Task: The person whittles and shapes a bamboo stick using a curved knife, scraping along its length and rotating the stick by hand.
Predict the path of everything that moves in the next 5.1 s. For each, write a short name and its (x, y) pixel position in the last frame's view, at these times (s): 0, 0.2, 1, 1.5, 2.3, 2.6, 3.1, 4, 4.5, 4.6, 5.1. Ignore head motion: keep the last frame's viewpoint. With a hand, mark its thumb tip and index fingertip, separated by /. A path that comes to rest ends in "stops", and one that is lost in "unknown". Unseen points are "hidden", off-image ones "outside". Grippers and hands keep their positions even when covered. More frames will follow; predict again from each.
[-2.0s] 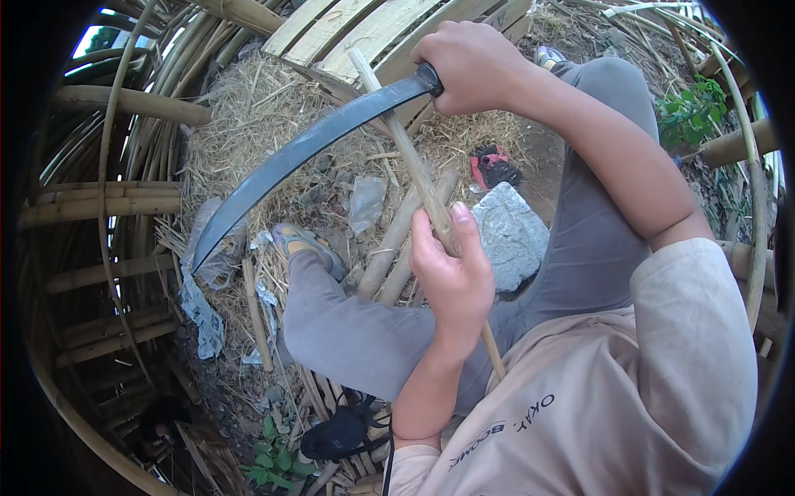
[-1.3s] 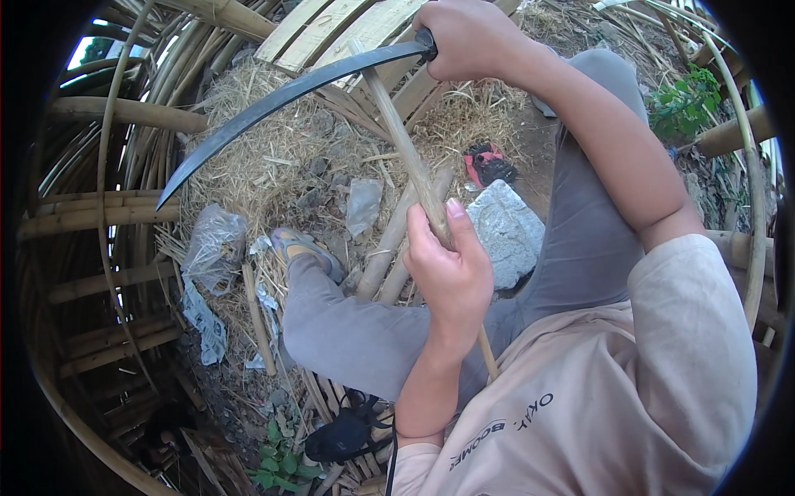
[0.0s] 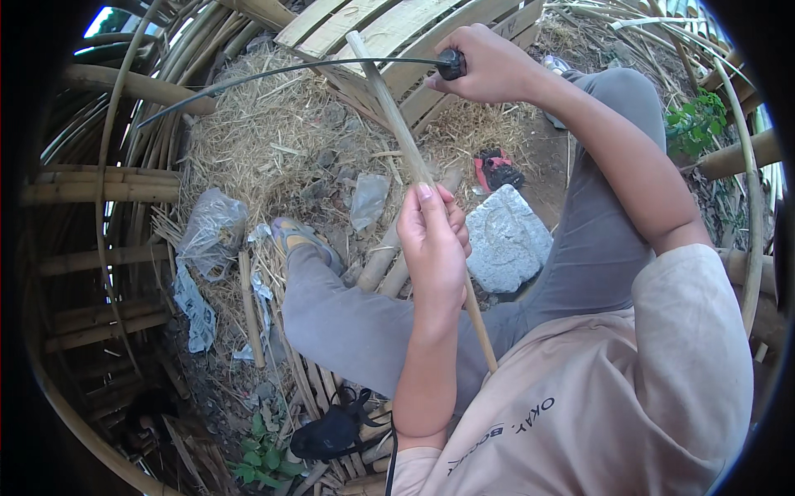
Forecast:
curved knife with dark blade: (293, 67) (310, 141) (312, 84) (315, 22) (302, 106) (350, 12) (308, 26) (309, 57) (297, 63) (294, 64) outside
whittled bamboo stick: (426, 188) (436, 190) (440, 192) (434, 189) (438, 192) (490, 176) (442, 184) (461, 184) (446, 186) (443, 187) (447, 180)
left hand: (424, 184)/(449, 198) (441, 188)/(459, 208) (454, 196)/(463, 217) (449, 198)/(459, 215) (449, 194)/(452, 202) (497, 203)/(499, 210) (437, 181)/(461, 190) (447, 187)/(480, 206) (432, 188)/(465, 206) (430, 189)/(464, 206) (437, 199)/(469, 217)
right hand: (428, 81)/(449, 65) (446, 107)/(444, 87) (461, 62)/(461, 43) (462, 33)/(470, 26) (452, 76)/(448, 58) (462, 37)/(468, 27) (439, 68)/(468, 62) (477, 55)/(467, 30) (456, 50)/(447, 23) (452, 45)/(451, 26) outside

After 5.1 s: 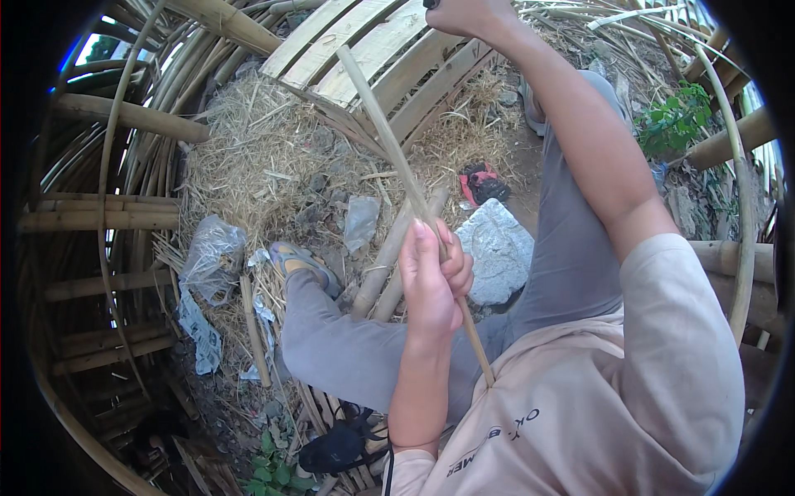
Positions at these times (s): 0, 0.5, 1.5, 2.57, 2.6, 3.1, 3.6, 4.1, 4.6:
curved knife with dark blade: (431, 4) (267, 83) (280, 125) (326, 174) (326, 173) (314, 45) (289, 132) (298, 159) (292, 161)
whittled bamboo stick: (421, 208) (394, 221) (417, 215) (414, 224) (414, 224) (390, 217) (395, 229) (394, 225) (397, 216)
left hand: (413, 226)/(444, 241) (378, 210)/(401, 212) (432, 223)/(421, 214) (420, 214)/(420, 212) (420, 214)/(420, 211) (404, 221)/(406, 214) (397, 206)/(412, 221) (400, 214)/(413, 229) (407, 216)/(420, 233)
right hand: (440, 15)/(441, 14) (402, 95)/(416, 83) (432, 98)/(422, 74) (435, 117)/(430, 101) (436, 118)/(431, 103) (431, 63)/(441, 53) (403, 118)/(419, 96) (432, 117)/(426, 100) (438, 116)/(426, 97)

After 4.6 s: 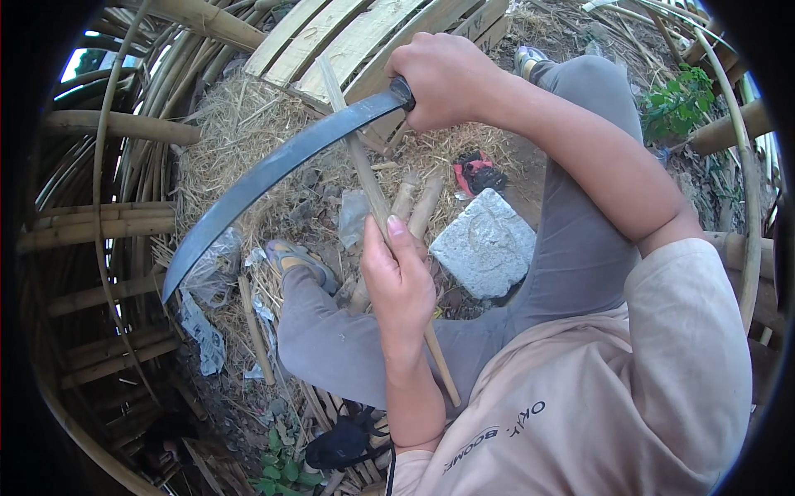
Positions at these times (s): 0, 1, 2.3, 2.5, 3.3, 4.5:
curved knife with dark blade: (273, 166) (328, 61) (239, 159) (260, 192) (255, 85) (211, 67)
whittled bamboo stick: (383, 217) (311, 285) (303, 194) (330, 209) (339, 171) (239, 145)
left hand: (393, 217)/(409, 233) (246, 280)/(260, 261) (278, 246)/(241, 237) (312, 236)/(282, 206) (322, 207)/(288, 177) (254, 191)/(234, 172)
right hand: (423, 108)/(410, 88) (381, 105)/(409, 100) (407, 165)/(412, 139) (428, 163)/(424, 138) (445, 112)/(451, 96) (375, 93)/(411, 77)

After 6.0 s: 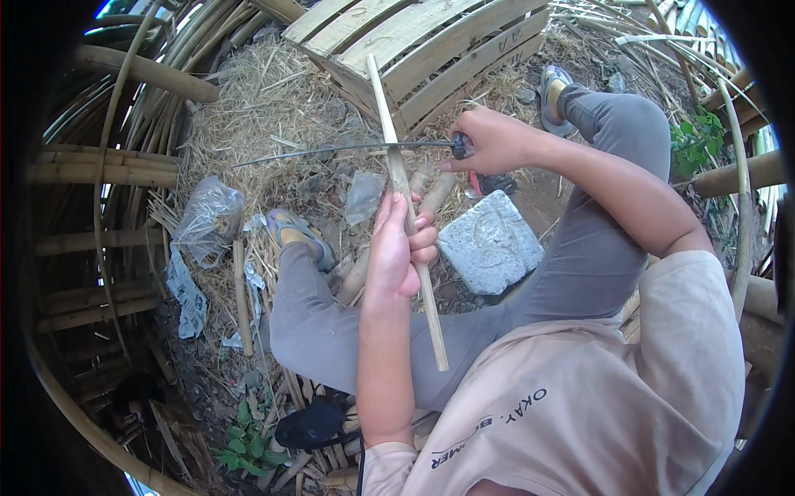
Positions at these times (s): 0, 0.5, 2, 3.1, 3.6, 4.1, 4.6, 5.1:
curved knife with dark blade: (348, 146) (356, 161) (363, 135) (330, 147) (323, 164) (333, 196) (347, 97) (322, 195)
whittled bamboo stick: (405, 205) (420, 207) (423, 215) (411, 225) (404, 224) (414, 218) (411, 224) (418, 220)
left hand: (398, 193)/(415, 195) (411, 201)/(431, 199) (412, 191)/(433, 195) (396, 197)/(420, 198) (387, 202)/(410, 200) (396, 208)/(422, 202) (394, 200)/(419, 195) (402, 208)/(426, 206)
right hand: (449, 168)/(467, 151) (466, 169)/(483, 148) (457, 145)/(474, 121) (440, 180)/(464, 169) (443, 191)/(466, 183) (466, 170)/(464, 164) (466, 151)/(475, 148) (463, 171)/(455, 163)

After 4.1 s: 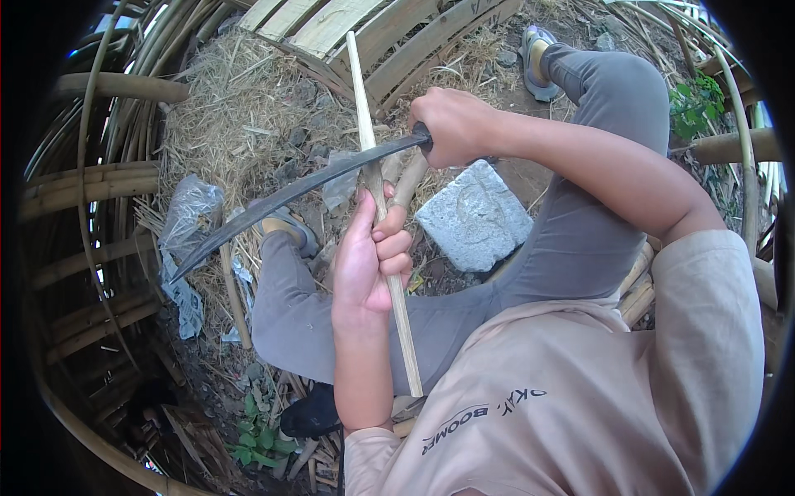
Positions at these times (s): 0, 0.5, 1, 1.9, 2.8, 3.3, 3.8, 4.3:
curved knife with dark blade: (296, 188) (299, 82) (285, 190) (296, 166) (302, 74) (268, 143) (309, 59) (286, 191)
left hand: (359, 195)/(386, 186) (355, 187)/(379, 180) (365, 194)/(391, 189) (374, 183)/(399, 189) (364, 179)/(389, 183) (363, 186)/(382, 189) (369, 181)/(376, 181) (391, 182)/(395, 182)
right hand: (436, 143)/(434, 136) (436, 122)/(446, 117) (433, 144)/(424, 136) (421, 119)/(421, 106) (431, 99)/(440, 96) (416, 128)/(413, 117) (428, 102)/(438, 101) (423, 135)/(411, 129)

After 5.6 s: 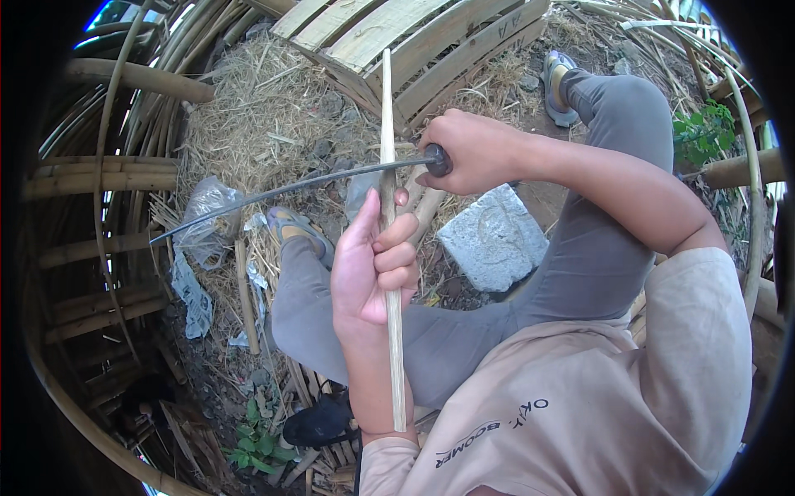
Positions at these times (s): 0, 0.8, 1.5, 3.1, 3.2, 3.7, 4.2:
curved knife with dark blade: (296, 186) (308, 145) (279, 204) (326, 133) (328, 138) (333, 129) (328, 141)
whittled bamboo stick: (389, 226) (395, 219) (388, 224) (429, 216) stops
left hand: (370, 194)/(397, 196) (389, 203)/(403, 197) (375, 202)/(392, 195) (463, 204)/(445, 210) (459, 204)/(441, 210) (456, 204)/(438, 210) (462, 201)/(442, 206)
right hand: (430, 178)/(443, 165) (440, 136)/(435, 118) (430, 169)/(440, 165) (453, 128)/(450, 112) (452, 125)/(451, 109) (453, 108)/(452, 94) (454, 120)/(451, 110)

